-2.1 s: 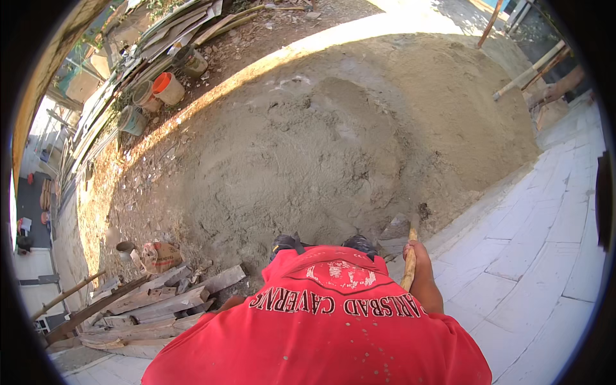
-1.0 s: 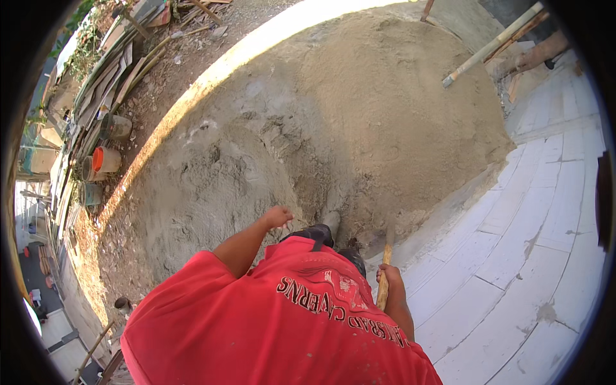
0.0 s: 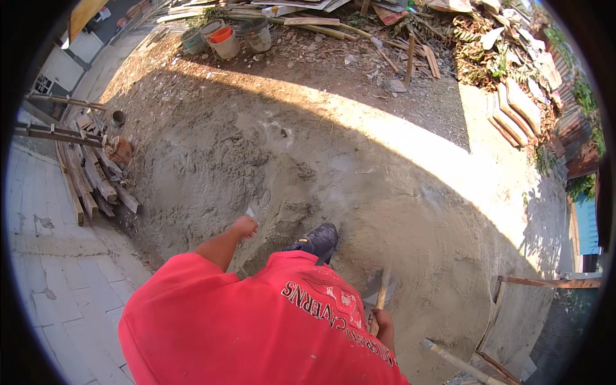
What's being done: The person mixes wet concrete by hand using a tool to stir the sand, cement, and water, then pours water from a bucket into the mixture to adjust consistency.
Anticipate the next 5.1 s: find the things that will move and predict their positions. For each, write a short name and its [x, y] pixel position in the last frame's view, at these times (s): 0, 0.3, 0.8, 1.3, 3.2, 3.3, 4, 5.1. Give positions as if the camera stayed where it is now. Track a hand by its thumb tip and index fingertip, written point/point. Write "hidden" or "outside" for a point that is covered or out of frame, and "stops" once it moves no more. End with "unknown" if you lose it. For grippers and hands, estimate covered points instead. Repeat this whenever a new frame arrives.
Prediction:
wooden-handled hoe: [382, 294] [418, 229] [393, 135] [367, 72] [224, 63] [221, 63] [193, 57] [188, 54]
left hand: [258, 228]/[257, 231] [312, 212]/[307, 220] [325, 83]/[323, 88] [296, 133]/[297, 140] [223, 63]/[224, 64] [220, 62]/[222, 64] [194, 55]/[193, 59] [188, 52]/[187, 56]
right hand: [372, 308]/[371, 312] [412, 250]/[411, 253] [401, 143]/[403, 145] [376, 79]/[379, 79] [234, 25]/[237, 24] [236, 25]/[239, 25] [232, 36]/[236, 35] [226, 44]/[226, 41]

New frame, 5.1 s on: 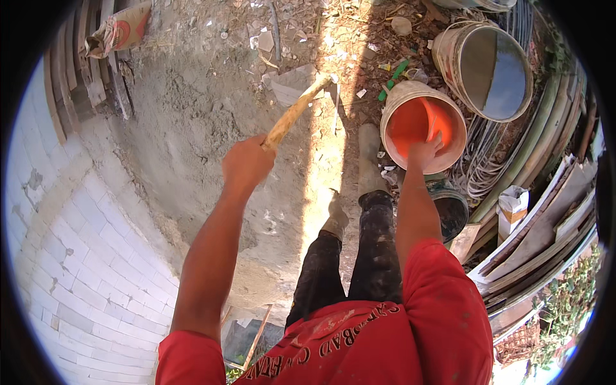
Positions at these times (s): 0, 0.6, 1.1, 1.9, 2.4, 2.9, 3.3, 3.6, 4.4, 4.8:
wooden-handled hoe: [289, 117] [274, 176] [260, 286] [210, 292] [204, 251] [219, 264] [210, 263] [212, 261] [199, 287] [199, 287]
small orange bucket: [422, 125] [417, 171] [266, 185] [179, 219] [188, 224] [189, 244] [177, 237] [178, 235] [173, 250] [139, 269]
left hand: [272, 153]/[266, 142] [293, 187]/[293, 183] [281, 287]/[281, 283] [219, 286]/[222, 286] [217, 249]/[223, 247] [230, 261]/[236, 257] [215, 254]/[222, 252] [217, 252]/[224, 250] [200, 278]/[201, 274] [170, 353]/[168, 356]
right hand: [423, 142]/[439, 134] [439, 206]/[450, 182] [285, 222]/[282, 200] [177, 231]/[177, 222] [183, 242]/[182, 230] [183, 251]/[179, 243] [173, 240]/[168, 234] [177, 238]/[176, 232] [166, 253]/[165, 247] [132, 268]/[132, 263]

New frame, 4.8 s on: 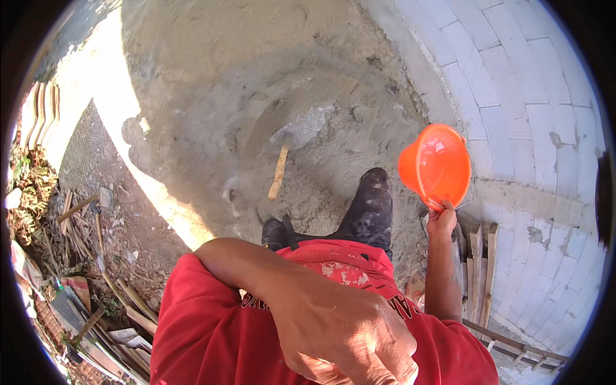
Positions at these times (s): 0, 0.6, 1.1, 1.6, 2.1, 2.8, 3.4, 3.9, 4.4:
wooden-handled hoe: [280, 167] [290, 157] [305, 175] [325, 164] [347, 121] [351, 128] [296, 128] [305, 153] [314, 181]
small orange bucket: [436, 167] [397, 97] [389, 105] stops
left hand: outside [301, 191]/[290, 190] [350, 202]/[342, 202] [355, 212]/[350, 215] [365, 169]/[360, 170] [373, 180]/[370, 181] [333, 176]/[329, 177] [347, 188]/[343, 189] [381, 196]/[382, 200]
right hand: [444, 200]/[443, 193] [405, 110]/[406, 108] [367, 120]/[364, 126] [325, 162]/[326, 162] [342, 122]/[343, 122] [348, 130]/[350, 129] [295, 141]/[298, 140] [299, 167]/[301, 164] [316, 184]/[316, 179]

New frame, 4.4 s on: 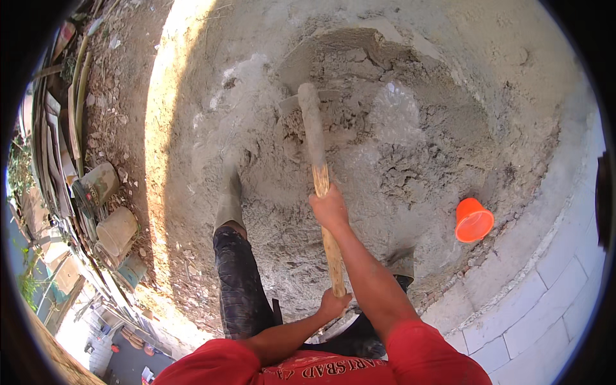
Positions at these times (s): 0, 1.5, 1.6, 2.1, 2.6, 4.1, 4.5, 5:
wooden-handled hoe: [321, 181] [390, 174] [398, 193] [420, 158] [431, 142] [399, 234] [401, 204] [311, 276]
left hand: [350, 296]/[346, 297] [348, 276]/[342, 272] [343, 279]/[339, 272] [354, 238]/[349, 233] [349, 227]/[344, 220] [341, 309]/[328, 295] [303, 324]/[294, 312] [259, 376]/[250, 365]
right hand: [314, 196]/[325, 188] [381, 180]/[386, 178] [386, 208]/[390, 204] [412, 153]/[410, 156] [422, 150]/[424, 152] [396, 213]/[392, 219] [389, 214]/[390, 205] [296, 270]/[301, 272]

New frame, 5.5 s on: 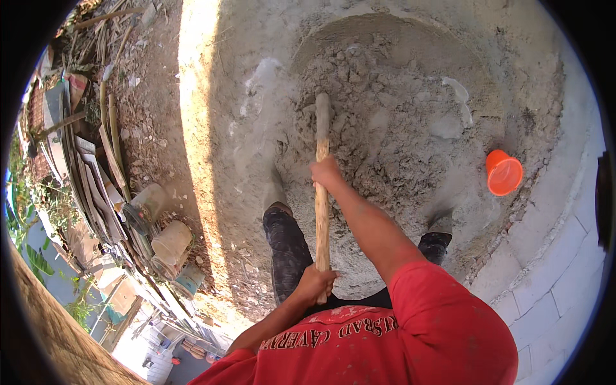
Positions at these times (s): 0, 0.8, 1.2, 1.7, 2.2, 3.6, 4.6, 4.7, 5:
wooden-handled hoe: [322, 178] [357, 174] [467, 139] [419, 160] [476, 128] [360, 188] [379, 174] stops
small orange bucket: [503, 173] [503, 173] [503, 173] [503, 173] [503, 173] [503, 173] [471, 123] [467, 120] [473, 99]
left hand: [338, 274]/[329, 276] [344, 286]/[335, 284] [377, 233]/[369, 223] [365, 249]/[356, 242] [418, 205]/[412, 198] [316, 300]/[307, 294] [334, 265]/[326, 264] stops
right hand: [313, 165]/[324, 162] [348, 171]/[353, 173] [463, 138]/[465, 142] [412, 157]/[413, 159] [474, 119]/[476, 122] [452, 187]/[436, 188] [484, 140]/[490, 138] [480, 134]/[487, 132] [465, 110]/[467, 107]

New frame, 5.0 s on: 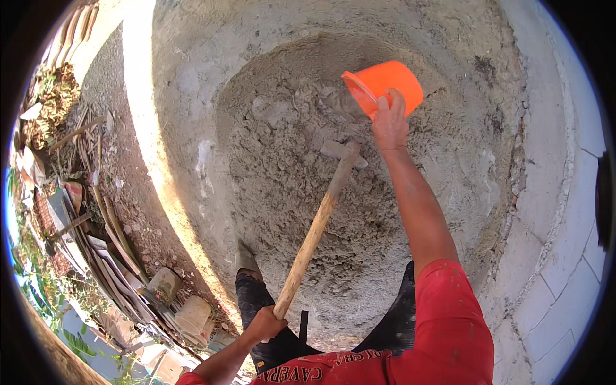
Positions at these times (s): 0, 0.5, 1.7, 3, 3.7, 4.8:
wooden-handled hoe: [320, 221] [321, 215] [454, 137] [355, 85] [285, 112] [257, 178]
small orange bucket: [385, 90] [483, 172] stops
left hand: [285, 321]/[280, 319] [307, 330]/[300, 330] [399, 224]/[395, 210] [342, 215]/[337, 207] [319, 222]/[317, 220] [316, 274]/[315, 272]
right hand: [380, 109]/[380, 104] [481, 191]/[479, 192] [447, 122]/[448, 127] [329, 94]/[335, 95] [271, 118]/[278, 117] [239, 195]/[247, 186]

